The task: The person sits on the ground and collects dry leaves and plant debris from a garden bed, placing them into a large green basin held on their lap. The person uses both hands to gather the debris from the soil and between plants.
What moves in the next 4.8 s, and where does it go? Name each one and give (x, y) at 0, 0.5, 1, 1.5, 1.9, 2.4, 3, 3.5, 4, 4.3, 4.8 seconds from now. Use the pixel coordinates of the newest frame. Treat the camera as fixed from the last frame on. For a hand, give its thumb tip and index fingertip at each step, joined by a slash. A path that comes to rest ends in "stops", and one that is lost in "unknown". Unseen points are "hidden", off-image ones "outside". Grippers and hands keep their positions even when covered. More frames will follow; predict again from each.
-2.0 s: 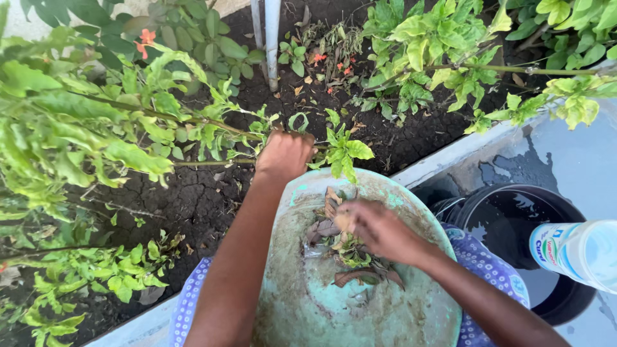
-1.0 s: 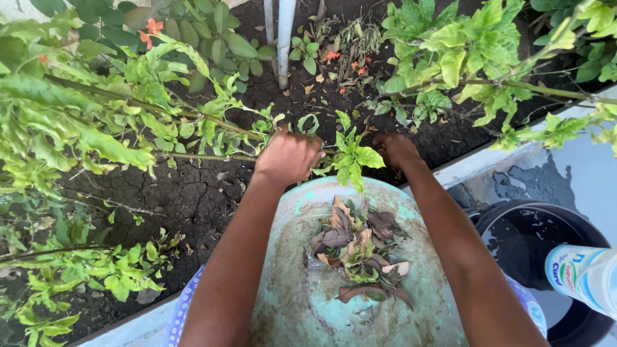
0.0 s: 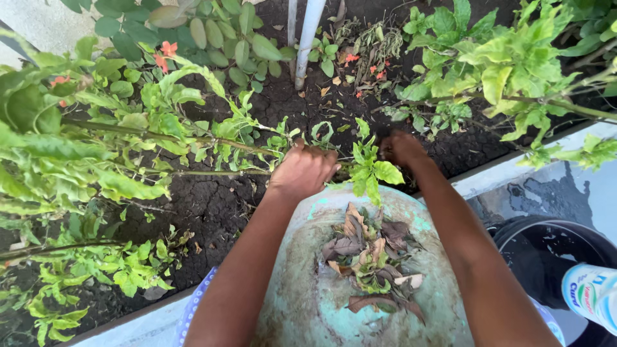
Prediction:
tall leafy plant with orange flowers: (135, 131) (147, 128) (140, 152) (117, 140) (113, 134) (115, 124) (131, 115) (142, 118) (155, 123) (164, 122) (163, 125)
right hand: (387, 157)/(385, 148) (416, 164)/(414, 160) (405, 175)/(402, 168) (344, 146)/(340, 125) (346, 141)/(333, 136) (349, 146)/(338, 145) (416, 148)/(418, 143) (394, 164)/(391, 148) (409, 166)/(405, 162) (410, 195)/(409, 193) (419, 171)/(417, 165)

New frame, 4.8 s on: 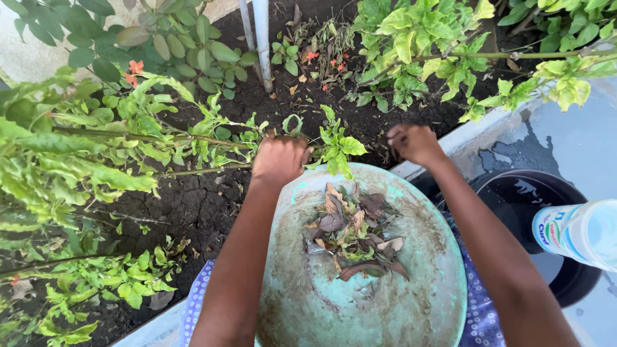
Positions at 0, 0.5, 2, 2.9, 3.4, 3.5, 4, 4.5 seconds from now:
tall leafy plant with orange flowers: (135, 136) (129, 136) (137, 136) (118, 143) (117, 144) (117, 143) (118, 136) (129, 140)
right hand: (392, 144)/(389, 138) (391, 152)/(390, 148) (371, 187)/(368, 180) (413, 116)/(433, 90) (406, 107)/(416, 92) (406, 106)/(415, 97) (397, 126)/(397, 122) (366, 204)/(362, 196)

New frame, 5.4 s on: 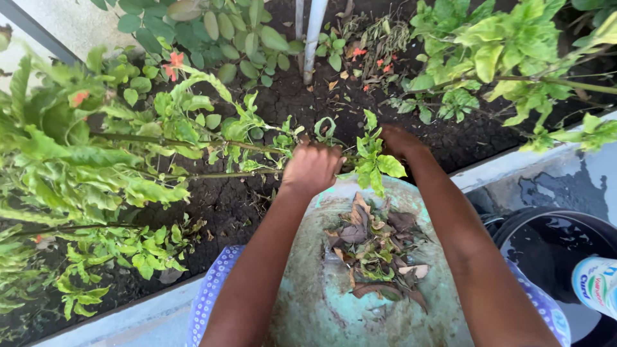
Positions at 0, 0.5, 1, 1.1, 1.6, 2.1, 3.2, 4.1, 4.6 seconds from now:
large green basin: (378, 281) (378, 281) (378, 281) (378, 281) (378, 281) (378, 281) (378, 281) (354, 287) (348, 292)
tall leafy plant with orange flowers: hidden hidden hidden hidden hidden hidden hidden (41, 244) (236, 166)
left hand: (338, 159)/(322, 159) (337, 159)/(323, 158) (340, 160)/(325, 159) (342, 161)/(327, 159) (341, 165)/(327, 159) (343, 163)/(328, 158) (342, 161)/(324, 159) (331, 166)/(329, 149) (355, 171)/(370, 148)
right hand: (380, 151)/(373, 138) (383, 154)/(383, 146) (413, 137)/(414, 132) (418, 140)/(419, 136) (428, 177)/(411, 176) (396, 178)/(397, 172) (399, 175)/(406, 173) (382, 196)/(392, 185) (372, 196)/(385, 188)

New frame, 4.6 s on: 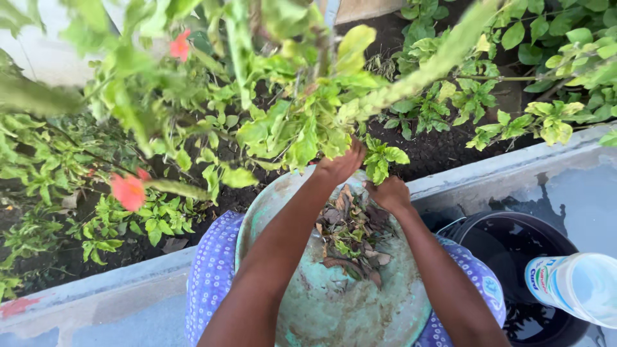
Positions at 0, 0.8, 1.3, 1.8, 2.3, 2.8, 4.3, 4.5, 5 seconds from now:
large green basin: (334, 262) (313, 266) (303, 274) (299, 236) (297, 216) (299, 211) (310, 200) stops
tall leafy plant with orange flowers: (284, 87) (428, 211) (428, 211) (428, 211) (428, 211) hidden hidden hidden hidden
left hand: (349, 161)/(364, 142) (310, 192)/(317, 171) (229, 208)/(220, 192) (235, 167)/(239, 148) (230, 154)/(233, 136) (231, 158)/(230, 136) (233, 159)/(226, 144) (230, 160)/(226, 143) (239, 160)/(223, 143)
right hand: (362, 184)/(374, 180) (338, 177)/(357, 166) (317, 186)/(334, 176) (320, 105)/(329, 102) (355, 106)/(361, 108) (371, 111)/(374, 102) (403, 118)/(398, 100) (396, 110)/(397, 87) (394, 107)/(391, 88)

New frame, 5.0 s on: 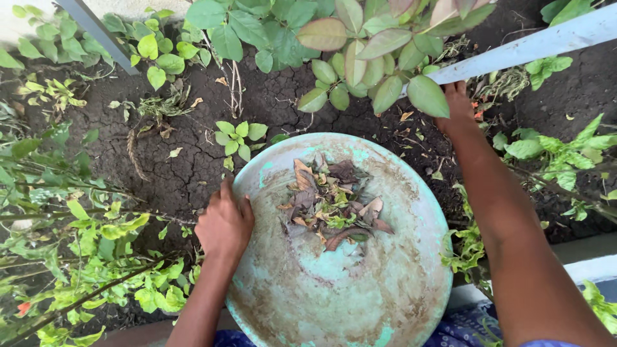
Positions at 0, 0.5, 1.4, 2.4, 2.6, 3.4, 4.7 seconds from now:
left hand: (246, 199)/(226, 176) (257, 198)/(232, 174) (258, 207)/(238, 180) (257, 203)/(239, 180) (257, 203)/(240, 180) (259, 202)/(241, 187) (263, 203)/(246, 188)
right hand: (440, 108)/(436, 83) (426, 118)/(417, 112) (413, 144)/(406, 120) (401, 138)/(397, 132) (380, 140)/(379, 134) (432, 144)/(422, 113) (338, 184)/(332, 179)

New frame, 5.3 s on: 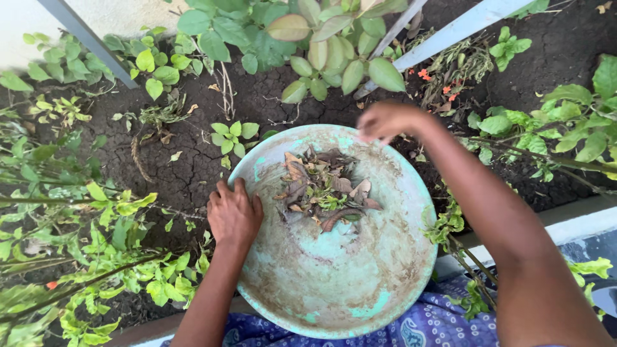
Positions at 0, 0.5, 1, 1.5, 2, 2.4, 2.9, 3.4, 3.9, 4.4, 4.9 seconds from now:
dry brown leaf: hidden hidden hidden (412, 113) (365, 133) (324, 162) (293, 169) stops
left hand: (256, 197)/(237, 183) (258, 195)/(238, 177) (262, 204)/(240, 173) (263, 202)/(241, 172) (261, 201)/(244, 173) stops
right hand: (358, 139)/(360, 137) (437, 113)/(462, 82) (425, 134)/(427, 112) (419, 122)/(408, 104) (364, 134)/(357, 133) (321, 162)/(314, 161) (421, 110)/(423, 100) (409, 140)/(405, 115) (410, 135)/(400, 106) (404, 149)/(393, 137) (391, 127)/(390, 126)

